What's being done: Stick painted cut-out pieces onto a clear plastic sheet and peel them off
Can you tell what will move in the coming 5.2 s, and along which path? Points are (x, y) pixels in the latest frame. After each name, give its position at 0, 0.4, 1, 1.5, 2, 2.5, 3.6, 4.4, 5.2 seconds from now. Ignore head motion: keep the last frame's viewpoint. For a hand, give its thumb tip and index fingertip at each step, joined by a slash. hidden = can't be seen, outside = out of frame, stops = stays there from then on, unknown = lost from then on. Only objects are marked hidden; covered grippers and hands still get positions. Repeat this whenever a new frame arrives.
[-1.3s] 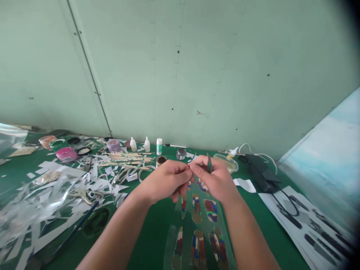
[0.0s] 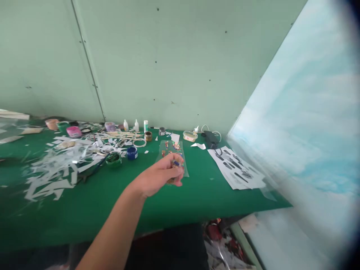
painted cut-out figure on clear film: (177, 168) (184, 192) (217, 220) (219, 213) (220, 228) (235, 243) (228, 251) (229, 253) (229, 243)
green craft knife: hidden hidden (224, 222) (222, 239) (201, 205) (210, 219) (200, 216) (208, 228) (206, 222)
left hand: (185, 169)/(185, 166) (191, 182)/(193, 180) (215, 208)/(211, 204) (220, 216)/(217, 217) (207, 209)/(206, 213) (209, 226)/(218, 213) (203, 217)/(208, 206) (206, 234)/(219, 223) (208, 226)/(217, 216)

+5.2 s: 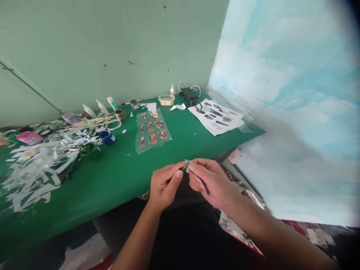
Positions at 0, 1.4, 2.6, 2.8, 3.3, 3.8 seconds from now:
painted cut-out figure on clear film: (197, 178) (197, 184) (194, 186) (195, 186) (192, 183) (174, 171)
green craft knife: (179, 170) (176, 177) (174, 177) (175, 177) (174, 172) (155, 160)
left hand: (181, 173)/(188, 163) (178, 180)/(187, 168) (176, 180)/(185, 169) (177, 180)/(185, 170) (179, 171)/(184, 163) (165, 157)/(169, 157)
right hand: (187, 163)/(193, 178) (186, 166)/(188, 180) (183, 170)/(189, 185) (183, 171)/(191, 185) (183, 173)/(189, 184) (166, 156)/(171, 167)

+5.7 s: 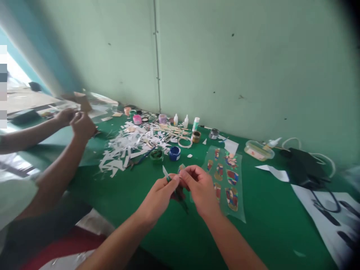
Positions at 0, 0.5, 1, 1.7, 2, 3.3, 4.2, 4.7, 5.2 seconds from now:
painted cut-out figure on clear film: (182, 178) (212, 163) (204, 163) (206, 158) (208, 168) (201, 164) stops
green craft knife: (175, 189) (207, 171) (202, 175) (229, 159) (221, 161) (208, 162) stops
left hand: (180, 176)/(185, 188) (211, 156)/(216, 166) (204, 157)/(211, 163) (205, 159)/(201, 163) (213, 168)/(212, 167) (206, 157)/(204, 164) stops
right hand: (180, 171)/(181, 175) (244, 221)/(246, 238) unknown

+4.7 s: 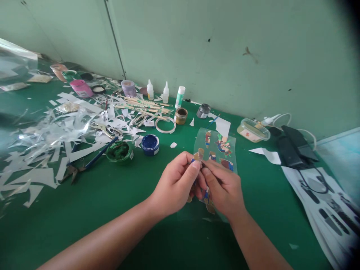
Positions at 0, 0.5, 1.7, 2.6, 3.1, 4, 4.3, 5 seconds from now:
painted cut-out figure on clear film: (196, 165) (197, 169) (194, 178) (201, 175) (201, 175) (200, 177) (198, 182) (201, 187)
green craft knife: (204, 166) (204, 166) (204, 169) (207, 174) (207, 176) (206, 175) (206, 175) hidden
left hand: (201, 161)/(197, 172) (200, 161)/(197, 173) (202, 164)/(195, 178) (203, 171)/(196, 189) (203, 172)/(196, 190) stops
right hand: (203, 169)/(192, 171) (202, 170)/(195, 180) (204, 172)/(192, 166) (202, 177)/(192, 173) (202, 179)/(192, 179) (200, 178)/(194, 183) (201, 178)/(192, 174) (205, 175)/(194, 166)

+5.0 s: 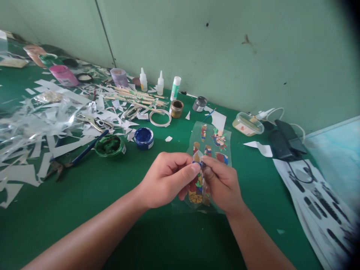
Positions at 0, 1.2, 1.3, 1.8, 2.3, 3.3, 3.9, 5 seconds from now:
painted cut-out figure on clear film: (196, 181) (192, 189) (192, 188) (192, 188) (194, 188) (194, 190) (191, 190) (191, 192)
left hand: (200, 165)/(193, 186) (199, 169)/(185, 188) (199, 168)/(186, 188) (201, 169)/(186, 187) (199, 167)/(189, 186) stops
right hand: (201, 169)/(190, 160) (198, 172)/(188, 169) (198, 172)/(188, 170) (196, 171)/(186, 168) (203, 170)/(193, 162) (202, 168)/(194, 157) stops

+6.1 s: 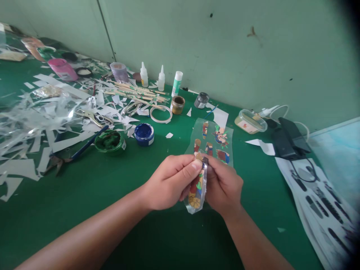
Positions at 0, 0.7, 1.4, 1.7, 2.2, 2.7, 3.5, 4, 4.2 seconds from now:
painted cut-out figure on clear film: (197, 186) (193, 185) (191, 187) (191, 188) (191, 189) (192, 191) (192, 184) (191, 176) (188, 176)
green craft knife: (206, 160) (203, 160) (204, 164) (205, 165) (205, 167) (206, 169) (203, 165) (208, 158) (202, 160)
left hand: (204, 161)/(193, 184) (201, 158)/(190, 183) (201, 159)/(187, 182) (203, 161)/(189, 184) (205, 165)/(187, 187) (206, 167)/(186, 189) (202, 162)/(185, 185) (200, 154)/(190, 167) (197, 153)/(187, 170)
right hand: (202, 167)/(194, 153) (202, 166)/(195, 154) (203, 168)/(194, 155) (204, 170)/(195, 158) (205, 171)/(197, 159) (207, 174)/(198, 161) (206, 166)/(199, 164) (210, 162)/(200, 143) (202, 165)/(192, 146)

